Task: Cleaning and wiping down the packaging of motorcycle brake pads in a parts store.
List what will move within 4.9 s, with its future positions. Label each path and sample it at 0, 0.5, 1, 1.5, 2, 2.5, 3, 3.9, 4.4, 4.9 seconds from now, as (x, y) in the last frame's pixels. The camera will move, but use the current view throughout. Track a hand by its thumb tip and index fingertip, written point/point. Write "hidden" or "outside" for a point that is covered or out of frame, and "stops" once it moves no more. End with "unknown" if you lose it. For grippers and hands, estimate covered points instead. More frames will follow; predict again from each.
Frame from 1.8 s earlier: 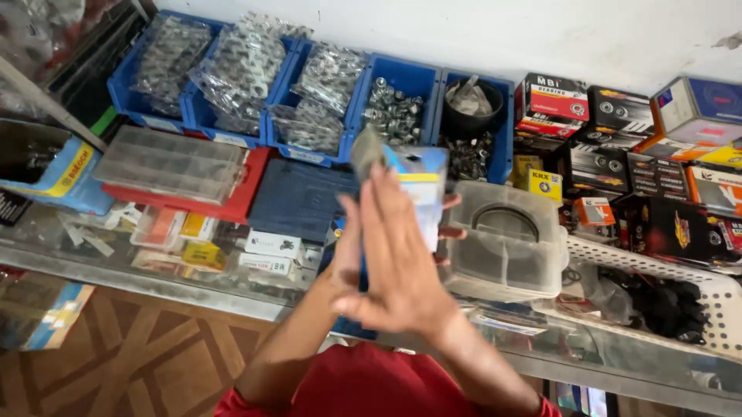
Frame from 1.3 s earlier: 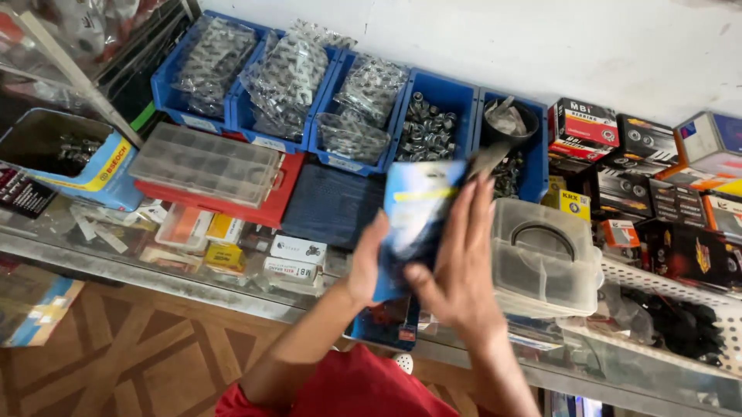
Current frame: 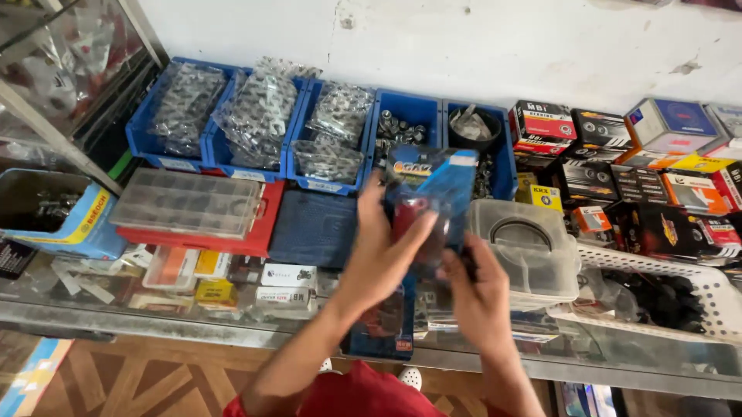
blue GAK brake pad pack: (427, 211) (441, 192) outside outside outside outside hidden hidden hidden hidden
blue GAK brake pad pack: (385, 310) (385, 310) (385, 310) (385, 310) (385, 310) (385, 310) (385, 310) (377, 299) (372, 299) (361, 240)
grey-brown wiping cloth: (452, 262) (494, 236) outside outside outside (525, 73) (490, 128) (426, 325) (422, 332) (412, 229)
left hand: (433, 223)/(393, 170) (411, 219)/(389, 163) outside outside outside outside (400, 154)/(352, 116) (365, 321)/(351, 292) (375, 321)/(361, 286) (362, 240)/(363, 209)
right hand: (445, 260)/(447, 235) (454, 233)/(495, 190) outside outside outside outside (467, 191)/(496, 119) (407, 323)/(416, 329) (405, 330)/(413, 333) (417, 244)/(415, 220)

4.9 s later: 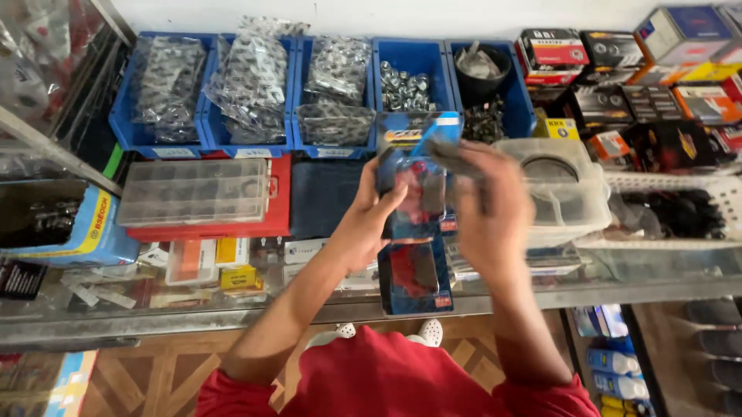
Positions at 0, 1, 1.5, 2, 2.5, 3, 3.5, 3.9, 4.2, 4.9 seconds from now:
blue GAK brake pad pack: (417, 176) (440, 144) (436, 158) (449, 137) (451, 163) (467, 154) (429, 128) (442, 138) (450, 168) (432, 145)
grey-brown wiping cloth: (458, 162) (418, 146) (457, 134) (426, 148) (485, 114) (445, 120) (419, 190) (462, 165) (469, 117) (458, 170)
left hand: (404, 183)/(394, 154) (400, 158)/(394, 141) (404, 178)/(403, 155) (405, 168)/(412, 145) (420, 192)/(425, 169) (422, 187)/(436, 167) (396, 164)/(402, 135) (407, 166)/(416, 149) (413, 191)/(428, 174) (396, 161)/(407, 140)
right hand: (463, 177)/(462, 151) (383, 238)/(418, 167) (439, 201)/(445, 149) (398, 246)/(424, 177) (431, 178)/(479, 122) (402, 208)/(431, 136) (406, 266)/(418, 201) (438, 232)/(464, 175) (440, 185)/(470, 124) (447, 199)/(455, 170)

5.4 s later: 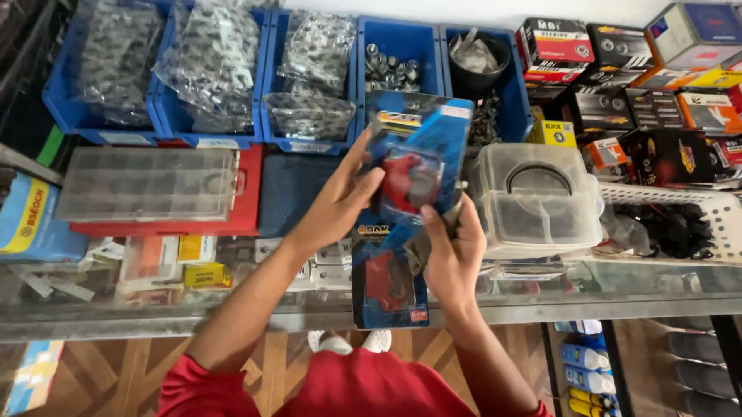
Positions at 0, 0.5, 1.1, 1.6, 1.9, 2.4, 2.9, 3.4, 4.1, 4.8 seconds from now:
blue GAK brake pad pack: (415, 164) (373, 212) (334, 260) (313, 260) (340, 254) (393, 239) (380, 237) (377, 237) (374, 211) (462, 81)
grey-brown wiping cloth: (435, 232) (396, 180) (332, 267) (294, 236) (358, 244) (420, 179) (413, 186) (408, 190) (411, 275) (498, 172)
left hand: (370, 173)/(362, 131) (352, 224)/(397, 223) (313, 285)/(346, 268) (323, 317)/(307, 269) (301, 274)/(330, 266) (377, 268)/(402, 250) (369, 253)/(390, 236) (369, 260)/(393, 235) (384, 261)/(347, 184) (416, 168)/(366, 41)
right hand: (426, 211)/(438, 188) (358, 278)/(387, 196) (338, 244)/(362, 192) (264, 298)/(278, 220) (348, 262)/(357, 209) (393, 270)/(405, 180) (409, 286)/(426, 204) (395, 302)/(402, 215) (395, 275)/(401, 240) (442, 193)/(567, 56)

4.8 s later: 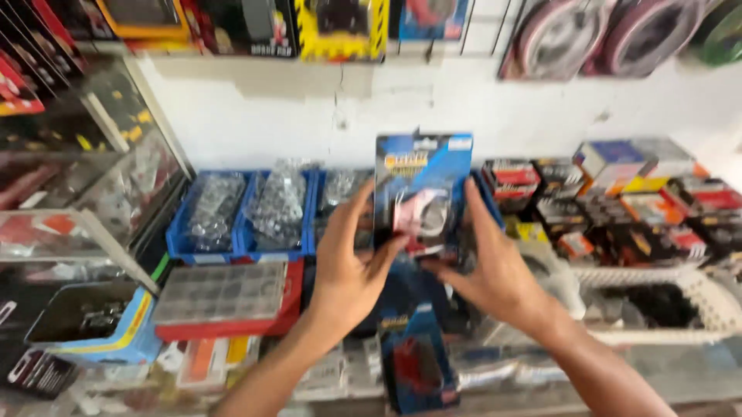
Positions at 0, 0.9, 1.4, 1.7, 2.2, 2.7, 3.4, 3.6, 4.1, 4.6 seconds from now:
blue GAK brake pad pack: (422, 199) outside outside outside hidden hidden hidden hidden hidden hidden
grey-brown wiping cloth: (461, 249) (525, 41) outside outside (562, 88) (530, 327) (470, 396) (469, 398) (483, 400) (421, 350)
left hand: (406, 242)/(373, 184) (436, 26)/outside (457, 26)/outside (447, 29)/outside (465, 71)/(494, 1) (403, 328)/(406, 304) (419, 372)/(392, 349) (418, 385)/(386, 363) (416, 393)/(404, 375) (383, 360)/(379, 360)
right hand: (432, 269)/(474, 185) (472, 73)/outside (447, 32)/outside (442, 22)/outside (468, 79)/(487, 18) (511, 340)/(504, 331) (452, 389)/(460, 388) (450, 392)/(460, 396) (464, 393)/(467, 405) outside/(413, 355)

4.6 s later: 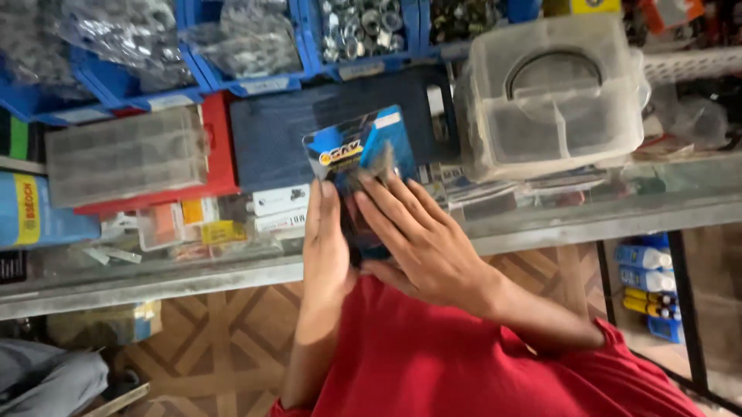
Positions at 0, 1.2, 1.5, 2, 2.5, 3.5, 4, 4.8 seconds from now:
blue GAK brake pad pack: (364, 180) (308, 170) (298, 173) (336, 181) (332, 162) (266, 154) (304, 177) (309, 215)
grey-brown wiping cloth: (377, 180) (333, 158) (327, 156) (335, 94) (295, 95) (367, 154) (358, 112) (345, 151)
left hand: (324, 192)/(333, 173) (279, 181)/(299, 158) (280, 184)/(304, 158) (340, 208)/(334, 179) (307, 180)/(333, 150) (254, 174)/(272, 147) (295, 182)/(322, 154) (301, 202)/(317, 175)
right hand: (366, 265)/(362, 192) (341, 262)/(331, 177) (335, 256)/(325, 174) (319, 212)/(312, 112) (313, 207)/(285, 125) (373, 236)/(369, 158) (330, 200)/(334, 85) (334, 215)/(334, 144)

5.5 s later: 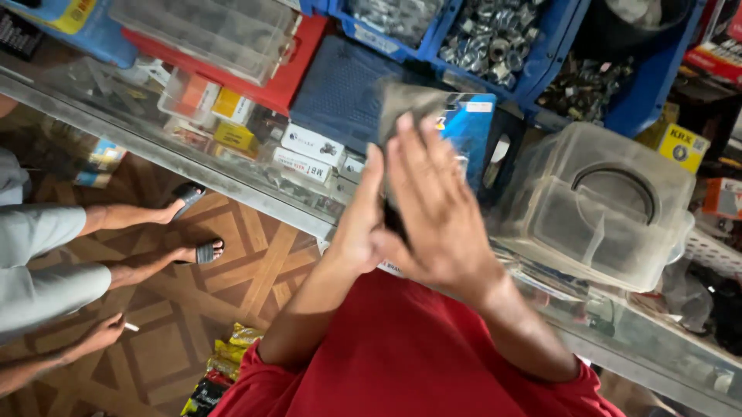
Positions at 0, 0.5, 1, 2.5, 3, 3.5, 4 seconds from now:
blue GAK brake pad pack: (446, 156) (380, 130) (448, 146) (489, 131) (432, 136) (403, 137) (407, 128)
grey-brown wiping cloth: (408, 116) (430, 152) (427, 91) (460, 225) (441, 150) (427, 162) (370, 244)
left hand: (401, 206)/(380, 146) (338, 127)/(380, 117) (385, 134)/(423, 133) (473, 143)/(412, 65) (439, 142)/(436, 91) (362, 147)/(403, 134) (337, 117)/(429, 93)
right hand: (379, 234)/(394, 142) (401, 260)/(433, 187) (385, 205)/(407, 123) (486, 205)/(516, 162) (408, 228)/(436, 116) (389, 211)/(430, 117) (351, 239)/(368, 155)

